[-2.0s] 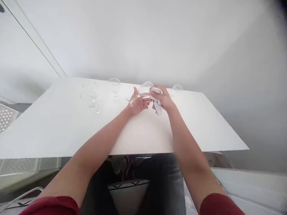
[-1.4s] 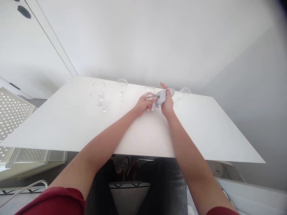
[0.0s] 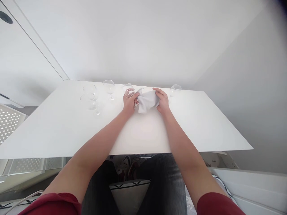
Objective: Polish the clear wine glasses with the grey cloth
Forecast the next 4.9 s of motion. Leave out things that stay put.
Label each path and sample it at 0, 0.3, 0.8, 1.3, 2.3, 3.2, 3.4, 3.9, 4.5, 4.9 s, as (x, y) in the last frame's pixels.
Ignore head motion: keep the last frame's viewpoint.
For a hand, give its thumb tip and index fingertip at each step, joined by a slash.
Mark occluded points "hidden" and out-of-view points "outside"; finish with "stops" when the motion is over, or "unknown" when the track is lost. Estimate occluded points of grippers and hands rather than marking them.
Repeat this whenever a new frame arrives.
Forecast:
grey cloth: (148, 100) (144, 100) (147, 100) (146, 101) (150, 90) (150, 96) (150, 100) (150, 101) (150, 99) (157, 90)
clear wine glass: (130, 92) (124, 91) (138, 94) (132, 91) (143, 94) (145, 98) (147, 100) (146, 101) (146, 100) (145, 94)
left hand: (140, 92)/(133, 91) (136, 91)/(128, 90) (149, 100)/(140, 95) (144, 93)/(135, 91) (144, 99)/(139, 94) (148, 103)/(142, 100) (149, 104)/(143, 100) (149, 104)/(144, 101) (149, 104)/(144, 100) (147, 98)/(141, 96)
right hand: (155, 91)/(154, 88) (150, 98)/(150, 96) (150, 93)/(152, 97) (148, 95)/(148, 100) (149, 92)/(151, 93) (152, 92)/(150, 89) (152, 93)/(148, 93) (152, 94)/(148, 95) (152, 93)/(147, 92) (165, 88)/(162, 88)

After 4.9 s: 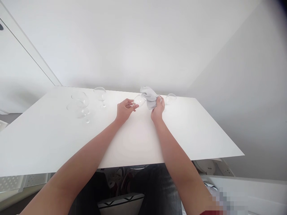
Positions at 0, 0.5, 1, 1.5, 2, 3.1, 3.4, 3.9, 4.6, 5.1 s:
grey cloth: (150, 97) (141, 100) (140, 103) (142, 104) (142, 102) (132, 112) (135, 112) (134, 114) (132, 111) (137, 109)
clear wine glass: (138, 102) (138, 103) (138, 103) (139, 104) (139, 104) (132, 100) (134, 101) (133, 101) (131, 99) (138, 101)
left hand: (140, 106)/(134, 103) (137, 101)/(136, 105) (140, 106)/(139, 111) (142, 107)/(139, 111) (142, 111)/(140, 112) (131, 98)/(133, 96) (133, 99)/(136, 97) (132, 100)/(136, 98) (131, 99)/(131, 96) (140, 107)/(141, 99)
right hand: (157, 96)/(155, 96) (149, 96)/(140, 98) (145, 102)/(141, 97) (143, 100)/(143, 99) (140, 103)/(141, 107) (130, 105)/(131, 108) (139, 101)/(135, 105) (131, 106)/(132, 109) (129, 106)/(132, 106) (136, 101)/(135, 100)

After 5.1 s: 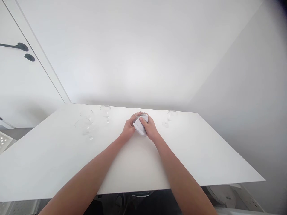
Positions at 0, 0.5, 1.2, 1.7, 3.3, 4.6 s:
grey cloth: (140, 125) (136, 130) (138, 128) (144, 127) (145, 122) (142, 146)
clear wine glass: (141, 118) (136, 117) (134, 116) (137, 117) (132, 114) (135, 115)
left hand: (143, 123)/(144, 115) (134, 116)/(138, 113) (131, 114)/(135, 111) (136, 119)/(136, 110) (131, 113)/(132, 108) (137, 116)/(133, 108)
right hand: (139, 117)/(139, 116) (133, 123)/(133, 124) (140, 116)/(139, 120) (144, 115)/(145, 121) (146, 116)/(145, 121) (138, 137)/(134, 133)

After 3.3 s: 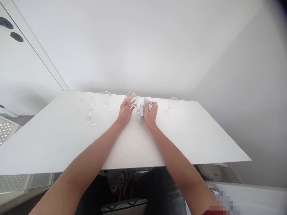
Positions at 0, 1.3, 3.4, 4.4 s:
grey cloth: (145, 109) (142, 131) hidden (137, 109)
clear wine glass: (132, 101) (136, 102) (165, 102) (165, 102)
clear wine glass: (107, 99) (107, 99) (123, 99) (127, 102)
left hand: (132, 100)/(133, 95) (138, 103)/(134, 96) (126, 98)/(132, 98) (124, 96)/(126, 98)
right hand: (146, 103)/(146, 108) (138, 123)/(134, 120) unknown

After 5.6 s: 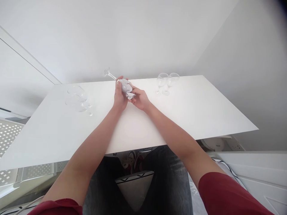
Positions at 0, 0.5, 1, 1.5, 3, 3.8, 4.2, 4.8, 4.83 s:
grey cloth: (127, 88) (129, 90) (128, 91) (127, 91) (143, 83) (147, 77) (135, 80) (141, 82) (142, 81)
clear wine glass: (119, 82) (124, 85) (123, 85) (123, 85) (140, 88) (131, 82) (132, 82) (140, 88) (140, 88)
left hand: (117, 79)/(122, 78) (124, 82)/(128, 83) (126, 82)/(128, 84) (124, 82)/(128, 84) (138, 90)/(141, 92) (129, 87)/(130, 83) (135, 91)/(135, 94) (140, 93)/(139, 88) (139, 92)/(138, 87)
right hand: (129, 93)/(123, 87) (130, 93)/(125, 87) (130, 93)/(125, 85) (129, 95)/(124, 85) (148, 75)/(145, 84) (153, 77)/(148, 75) (132, 86)/(127, 83) (146, 75)/(143, 83) (147, 74)/(143, 83)

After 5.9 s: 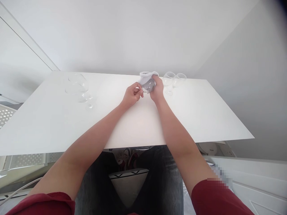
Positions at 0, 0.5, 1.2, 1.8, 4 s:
grey cloth: (148, 80) (133, 73) (143, 79) (144, 73) (135, 95)
clear wine glass: (147, 86) (134, 82) (141, 84) (139, 83) (129, 81)
left hand: (145, 91)/(140, 92) (132, 82)/(130, 84) (141, 85)/(135, 87) (139, 90)/(136, 87) (131, 76)/(132, 79)
right hand: (155, 71)/(149, 80) (140, 79)/(129, 83) (154, 71)/(144, 75) (137, 82)/(133, 83) (131, 79)/(133, 90)

